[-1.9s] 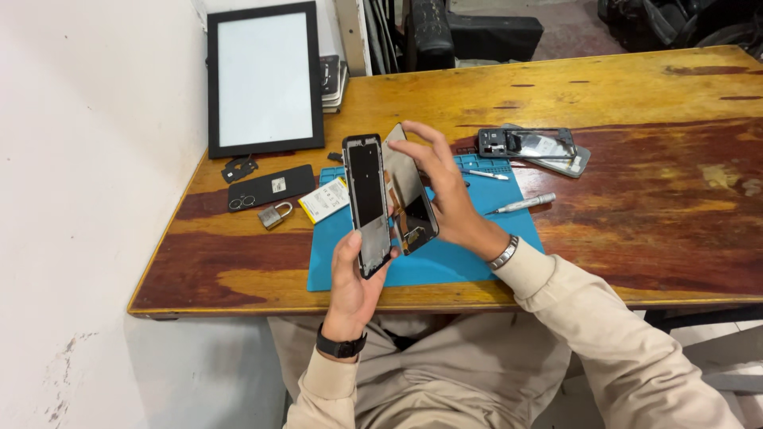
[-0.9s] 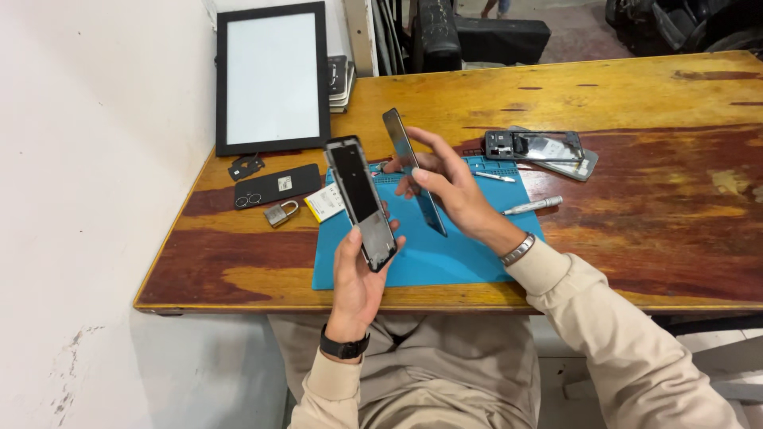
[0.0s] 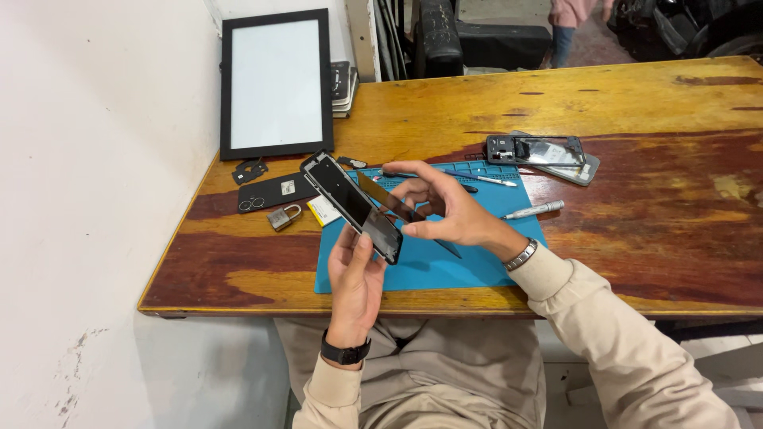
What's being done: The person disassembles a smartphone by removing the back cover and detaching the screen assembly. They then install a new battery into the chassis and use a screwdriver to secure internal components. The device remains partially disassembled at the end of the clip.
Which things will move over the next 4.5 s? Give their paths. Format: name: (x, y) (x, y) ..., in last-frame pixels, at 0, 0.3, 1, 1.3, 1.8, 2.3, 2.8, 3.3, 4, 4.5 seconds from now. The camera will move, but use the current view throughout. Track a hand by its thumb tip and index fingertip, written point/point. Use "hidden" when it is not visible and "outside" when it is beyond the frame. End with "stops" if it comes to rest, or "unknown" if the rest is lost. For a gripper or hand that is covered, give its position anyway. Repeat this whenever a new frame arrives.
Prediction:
smartphone chassis with exposed circuit board: (353, 207) (353, 210) (387, 207) (407, 213) (410, 217) (415, 215) stops
black phone screen panel: (407, 214) (405, 215) (445, 190) (450, 188) (438, 188) (438, 190) (437, 194) (435, 194) (436, 196) (432, 200)
left hand: (363, 235)/(369, 213) (368, 240)/(368, 218) (413, 237)/(371, 207) (426, 247)/(381, 214) (395, 234)/(384, 225) (387, 230)/(384, 225) (382, 227)/(376, 227) (406, 222)/(390, 214) (404, 223)/(387, 207) (391, 225)/(387, 215)
right hand: (404, 232)/(385, 168) (401, 238)/(385, 169) (467, 197)/(416, 141) (471, 201)/(423, 139) (451, 210)/(416, 145) (447, 210)/(422, 139) (445, 218)/(418, 146) (443, 219)/(416, 143) (442, 221)/(417, 144) (438, 228)/(414, 150)

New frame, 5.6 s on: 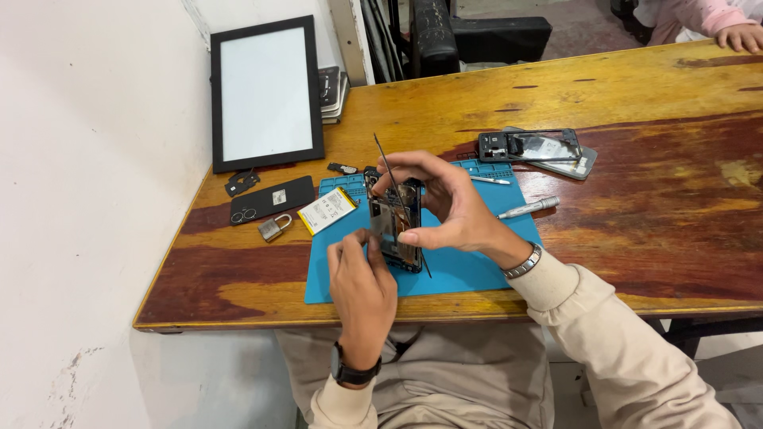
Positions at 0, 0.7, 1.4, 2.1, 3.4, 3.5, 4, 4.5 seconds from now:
smartphone chassis with exposed circuit board: (396, 222) (394, 221) (395, 222) (396, 222) (389, 223) (393, 222) (385, 229) (367, 230)
black phone screen panel: (403, 205) (401, 208) (403, 206) (402, 209) (413, 196) (427, 186) (432, 175) (426, 179)
left hand: (375, 242)/(370, 238) (370, 243)/(368, 240) (386, 242)/(370, 219) (394, 250)/(378, 224) (422, 255)/(382, 226) (420, 253)/(383, 226) (386, 249)/(380, 236) (387, 249)/(338, 210)
right hand: (403, 240)/(384, 161) (404, 246)/(382, 165) (403, 242)/(385, 164) (404, 246)/(383, 166) (427, 219)/(395, 153) (435, 206)/(402, 144) (444, 188)/(411, 131) (433, 188)/(405, 139)

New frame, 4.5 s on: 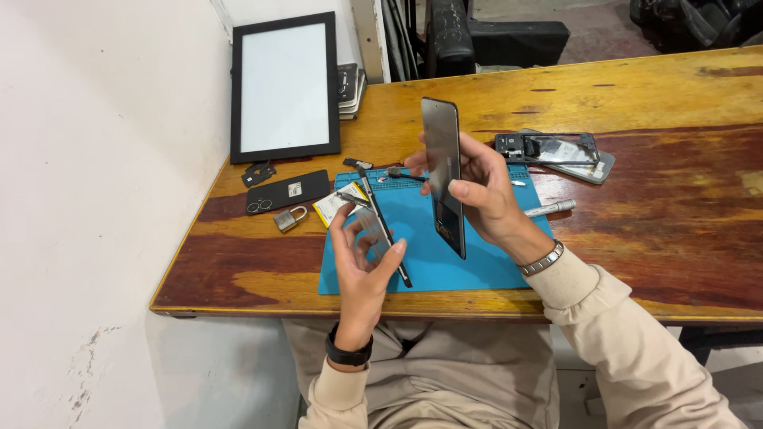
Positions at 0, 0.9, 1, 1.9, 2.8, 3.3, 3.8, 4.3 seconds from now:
smartphone chassis with exposed circuit board: (383, 225) (388, 230) (389, 231) (387, 249) (386, 248) (379, 243) (353, 239) (354, 238)
black phone screen panel: (445, 176) (438, 194) (438, 193) (432, 204) (434, 199) (439, 197) (413, 233) (408, 242)
left hand: (402, 244)/(355, 204) (418, 251)/(360, 191) (419, 253)/(361, 192) (417, 251)/(365, 198) (415, 248)/(378, 217) (361, 234)/(375, 207) (339, 246)/(330, 208) (346, 249)/(331, 219)
right hand: (453, 185)/(424, 136) (447, 195)/(414, 161) (448, 196)/(412, 161) (436, 203)/(405, 177) (433, 194)/(408, 173) (441, 196)/(411, 162) (400, 247)/(387, 209) (393, 258)/(379, 219)

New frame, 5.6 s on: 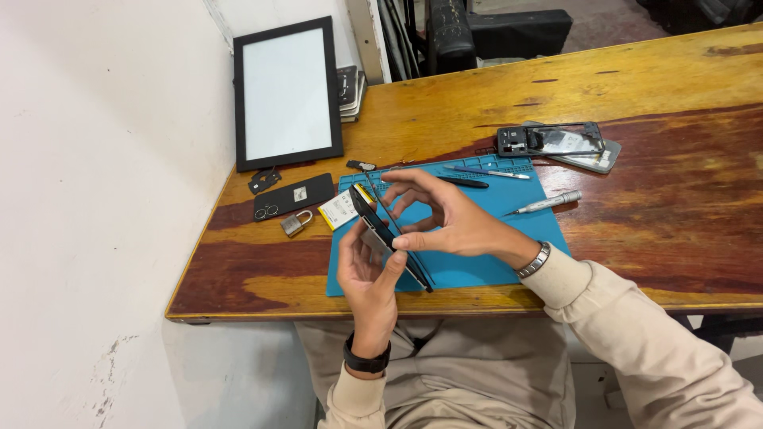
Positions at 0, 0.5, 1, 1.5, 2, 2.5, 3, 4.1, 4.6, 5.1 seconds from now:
smartphone chassis with exposed circuit board: (389, 238) (393, 238) (395, 241) (395, 219) (399, 220) (391, 235) (393, 238) stops
left hand: (401, 251)/(368, 217) (410, 256)/(373, 218) (416, 261)/(374, 222) (385, 246)/(358, 218) (401, 242)/(379, 207) (381, 234)/(374, 205) (386, 236)/(384, 214) (387, 241)/(384, 223) stops
right hand: (399, 248)/(383, 179) (398, 257)/(374, 199) (401, 263)/(372, 212) (404, 202)/(388, 197) (405, 191)/(394, 186) (399, 206)/(395, 187) (394, 239)/(386, 215) (393, 245)/(379, 227) stops

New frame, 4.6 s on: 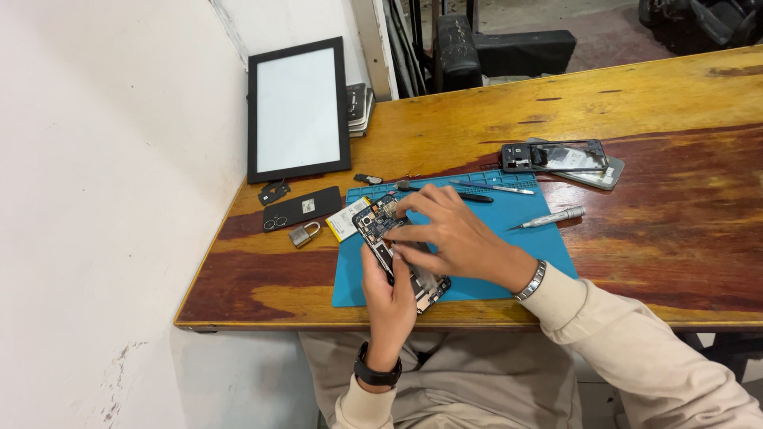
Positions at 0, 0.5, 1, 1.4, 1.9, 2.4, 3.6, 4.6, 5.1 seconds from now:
smartphone chassis with exposed circuit board: (401, 254) (402, 253) (399, 251) (401, 251) (412, 256) (415, 257) (412, 257) (376, 250) (335, 264)
left hand: (399, 252)/(394, 237) (399, 254)/(395, 233) (388, 249)/(387, 229) (384, 249)/(388, 228) (394, 249)/(405, 235) (402, 253)/(411, 239) (400, 252)/(407, 246) (367, 250)/(358, 229) (321, 266)/(321, 230)
right hand: (401, 255)/(388, 238) (402, 253)/(390, 239) (405, 227)/(399, 198) (396, 255)/(394, 220) (396, 242)/(393, 231) (398, 235)/(396, 239) (392, 239)/(392, 240) (438, 178)/(447, 188) (428, 199)/(434, 186)

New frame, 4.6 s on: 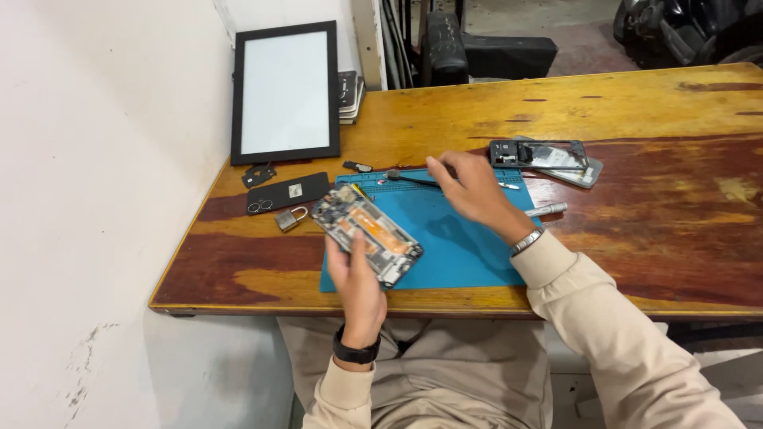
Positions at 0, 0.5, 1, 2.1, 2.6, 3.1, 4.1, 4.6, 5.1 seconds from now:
smartphone chassis with exposed circuit board: (367, 234) (326, 246) (339, 241) (449, 184) (434, 153) (399, 159) (407, 156) (398, 157) (399, 159)
black phone screen panel: hidden hidden hidden (457, 182) (438, 149) hidden hidden hidden hidden
white phone battery with yellow edges: (353, 193) (353, 193) (341, 196) (423, 127) (484, 114) (427, 144) (407, 166) (417, 162) (420, 161)
left hand: (359, 233)/(350, 212) (311, 247)/(311, 212) (296, 243)/(332, 207) (429, 194)/(463, 161) (419, 176)/(436, 134) (413, 151)/(414, 141) (396, 155)/(412, 138) (399, 162)/(406, 141) (394, 142)/(404, 136)
right hand: (430, 167)/(437, 178) (419, 187)/(425, 175) (359, 217)/(347, 188) (443, 129)/(453, 126) (501, 85)/(509, 81) (434, 129)/(445, 102) (406, 153)/(425, 130) (420, 142)/(434, 127) (419, 139)/(434, 118)

